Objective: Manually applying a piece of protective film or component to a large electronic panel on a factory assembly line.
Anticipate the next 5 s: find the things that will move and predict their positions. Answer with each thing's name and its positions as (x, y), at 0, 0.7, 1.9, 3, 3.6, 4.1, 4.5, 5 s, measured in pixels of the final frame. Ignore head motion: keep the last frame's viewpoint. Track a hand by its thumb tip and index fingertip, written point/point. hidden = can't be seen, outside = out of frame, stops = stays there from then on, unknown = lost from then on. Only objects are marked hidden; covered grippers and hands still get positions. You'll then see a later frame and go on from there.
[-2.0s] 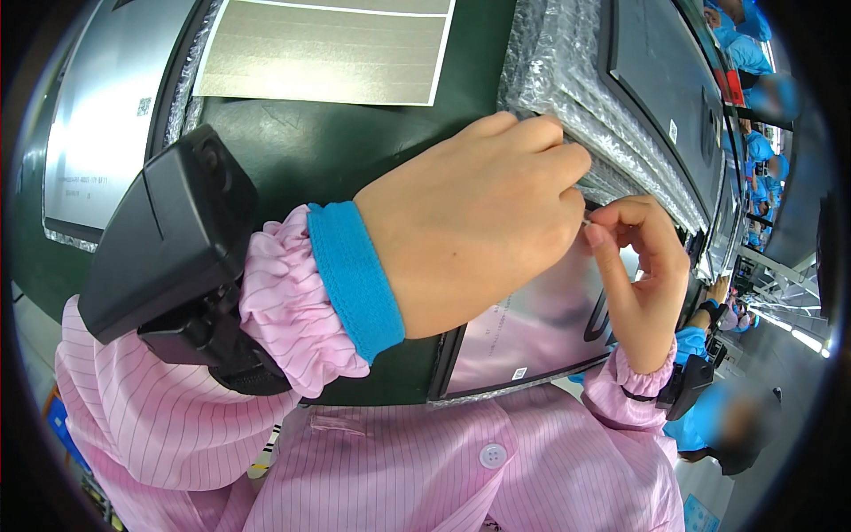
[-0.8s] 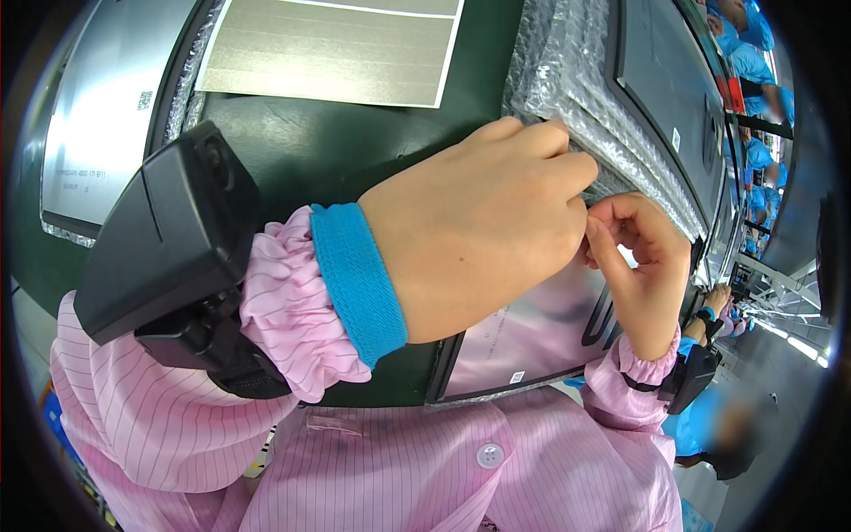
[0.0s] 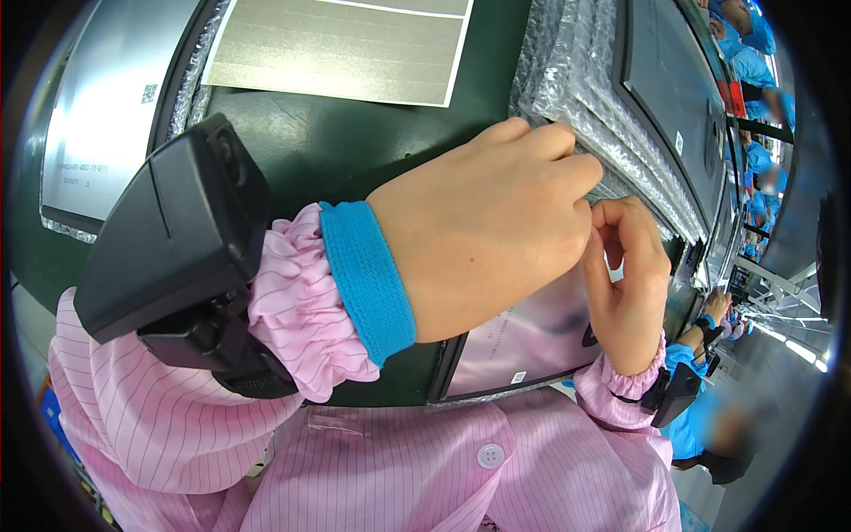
beige adhesive tape strip: hidden hidden hidden hidden hidden hidden (599, 232) (615, 242)
right hand: (587, 232)/(595, 225) (589, 231)/(597, 224) (591, 225)/(600, 225) (587, 236)/(602, 224) (584, 233)/(598, 223) (594, 224)/(602, 227) (615, 235)/(617, 242) (641, 248)/(637, 254)

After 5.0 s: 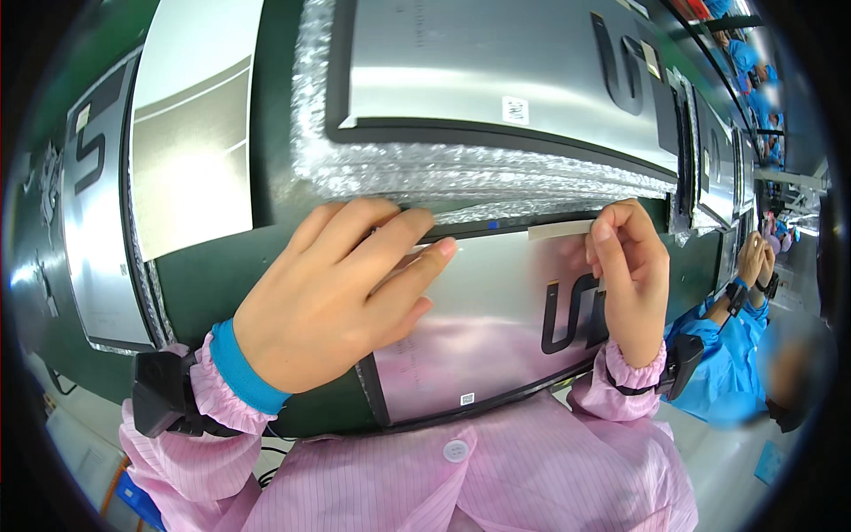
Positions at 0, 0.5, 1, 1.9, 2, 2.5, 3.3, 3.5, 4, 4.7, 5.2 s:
beige adhesive tape strip: (560, 230) (561, 237) (556, 235) (510, 248) (506, 245) (536, 233) (569, 238) (578, 240) (598, 243) (591, 256) (611, 280)
left hand: (396, 305)/(445, 251) (488, 323)/(518, 285) (519, 301)/(524, 263) (459, 276)/(464, 274) (449, 273)/(454, 269) (501, 274)/(518, 271) (594, 265)/(621, 257) (613, 269)/(637, 264) (627, 276)/(652, 275) (608, 305)/(643, 287) (656, 303)/(675, 300)
right hand: (594, 226)/(592, 234) (573, 262)/(582, 264) (529, 297)/(554, 272) (542, 295)/(529, 265) (555, 271)/(553, 239) (559, 252)/(557, 225) (559, 254)/(566, 213) (558, 256)/(564, 215) (555, 251)/(566, 221) (567, 250)/(573, 236) (566, 244)/(578, 230)

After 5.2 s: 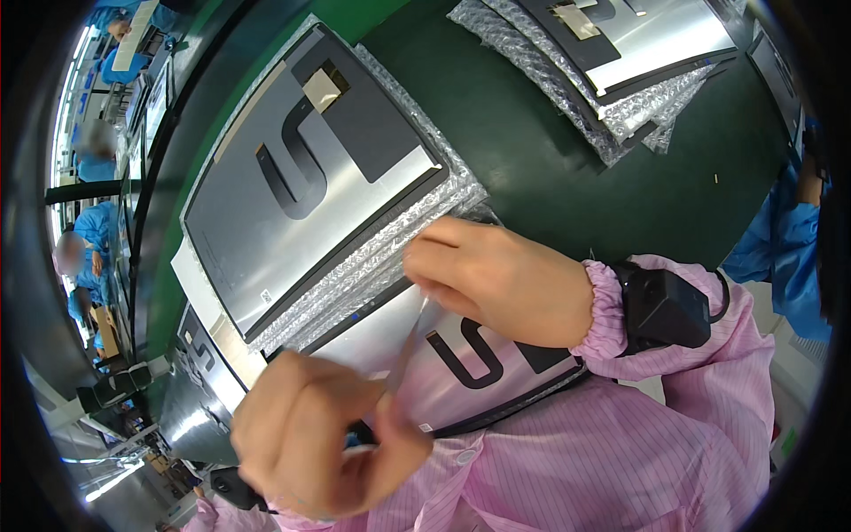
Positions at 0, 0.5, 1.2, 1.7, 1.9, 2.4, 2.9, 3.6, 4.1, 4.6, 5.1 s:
beige adhesive tape strip: (410, 343) (369, 361) (375, 375) (390, 356) (392, 359) (376, 351) (377, 358) (377, 360) (368, 359) (358, 369) (369, 359)
left hand: (376, 383)/(366, 386) (350, 371)/(339, 368) (363, 377)/(356, 366) (382, 375)/(372, 361) (377, 374)/(370, 364) (358, 368)/(348, 366) (362, 370)/(352, 368) (360, 373)/(352, 370) (348, 373)/(339, 374) (345, 374)/(335, 378) (353, 375)/(343, 376)
right hand: (438, 290)/(428, 279) (419, 397)/(366, 325) (390, 376)/(348, 363) (414, 361)/(362, 347) (413, 367)/(365, 350) (407, 363)/(374, 328) (417, 355)/(377, 335) (405, 354)/(378, 331) (415, 353)/(372, 341) (417, 372)/(373, 352) (401, 352)/(393, 329)

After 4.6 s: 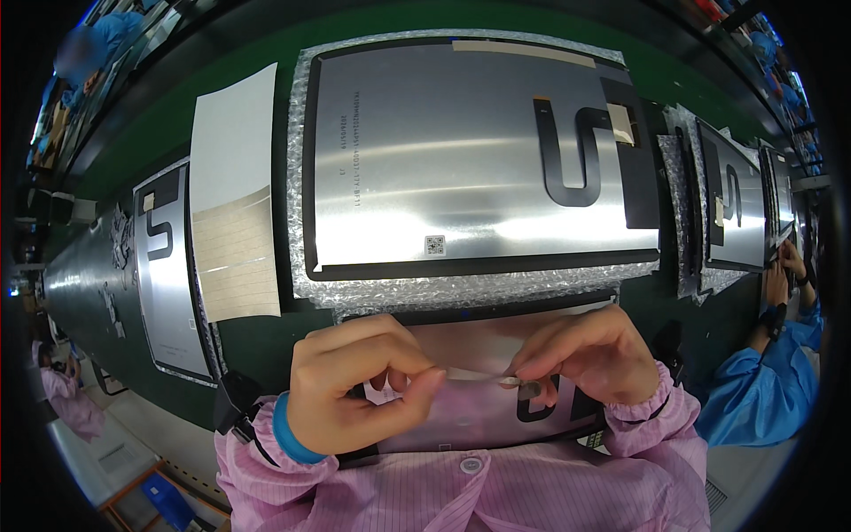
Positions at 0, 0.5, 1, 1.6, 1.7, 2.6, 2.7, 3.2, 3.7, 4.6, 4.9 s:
beige adhesive tape strip: (480, 376) (478, 367) (474, 362) (483, 365) (484, 359) (502, 346) (503, 345) (506, 339) (510, 346) (507, 346) (499, 355)
left hand: (435, 375)/(425, 376) (439, 378)/(432, 377) (412, 369)/(401, 369) (408, 362)/(404, 363) (412, 365)/(408, 366) (439, 365)/(435, 357) (438, 364)/(435, 357) (442, 348)/(438, 348) (450, 350)/(450, 335) (439, 348)/(443, 339) (441, 347)/(438, 336)
right hand: (560, 395)/(532, 365) (520, 370)/(523, 346) (540, 372)/(524, 347) (554, 402)/(543, 366) (546, 388)/(542, 352) (556, 335)/(557, 324) (557, 335)/(558, 323) (563, 342)/(562, 333) (552, 357)/(569, 341) (547, 359)/(567, 342) (539, 376)/(567, 360)

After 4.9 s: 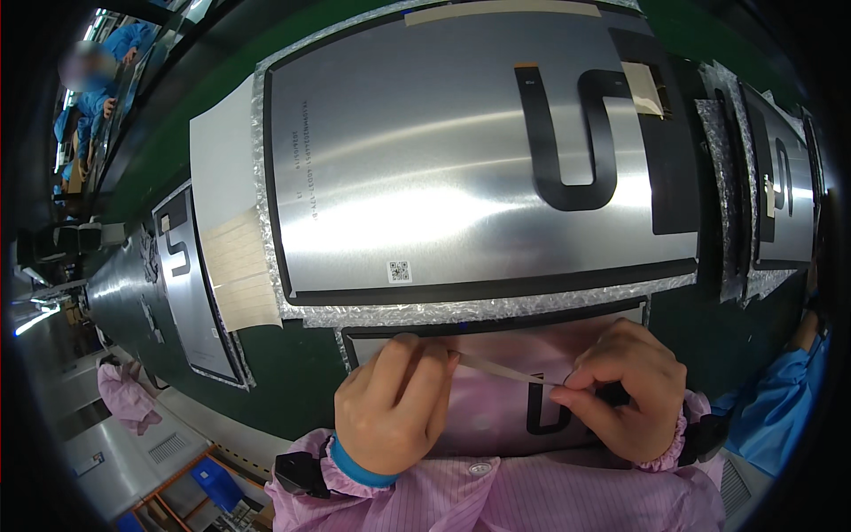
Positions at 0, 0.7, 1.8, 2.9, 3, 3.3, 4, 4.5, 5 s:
beige adhesive tape strip: (504, 370) (517, 356) hidden hidden hidden hidden hidden hidden hidden
left hand: (445, 356)/(439, 347) (455, 359)/(454, 355) (483, 356)/(460, 364) (482, 361)/(459, 370) (485, 363)/(461, 372) (473, 359)/(454, 369) (484, 356)/(461, 368) (471, 353)/(451, 364) (467, 354)/(449, 363)
right hand: (548, 395)/(578, 382) (572, 363)/(591, 356) (588, 363)/(605, 329) (585, 361)/(608, 325) (585, 362)/(606, 324) (582, 363)/(609, 320) (576, 362)/(604, 323) (581, 359)/(608, 320) (582, 354)/(607, 317)

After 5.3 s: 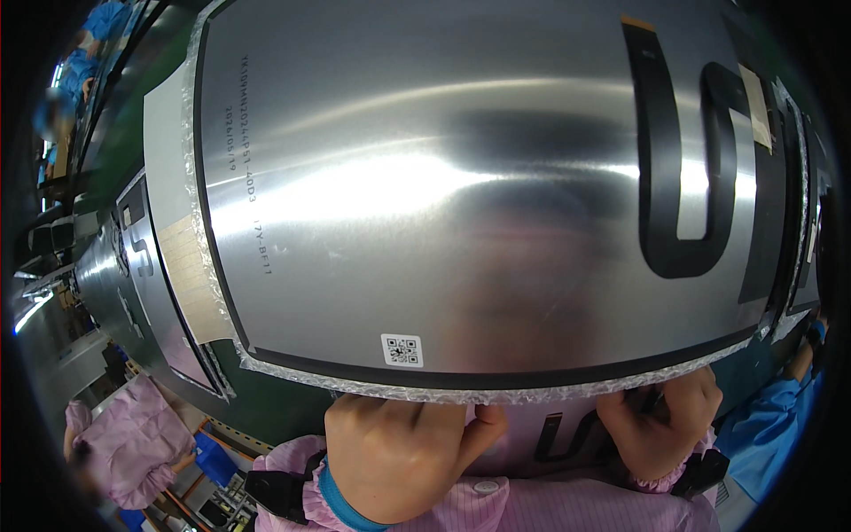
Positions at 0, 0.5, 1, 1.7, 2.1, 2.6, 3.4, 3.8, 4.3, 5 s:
left hand: (462, 401)/(455, 388) (463, 401)/(470, 376) (473, 394)/(456, 398) (473, 389)/(455, 398) (474, 385)/(456, 394) (482, 404)/(465, 370) (473, 412)/(470, 387) (465, 417)/(461, 398) (455, 407)/(464, 394) (454, 403)/(461, 390)
right hand: (609, 381)/(638, 352) (610, 392)/(639, 365) (608, 395)/(645, 358) (604, 396)/(644, 360) (606, 389)/(645, 355) (605, 388)/(644, 356) (611, 381)/(644, 357) (605, 383)/(640, 360) (609, 383)/(642, 363) (614, 390)/(646, 381)

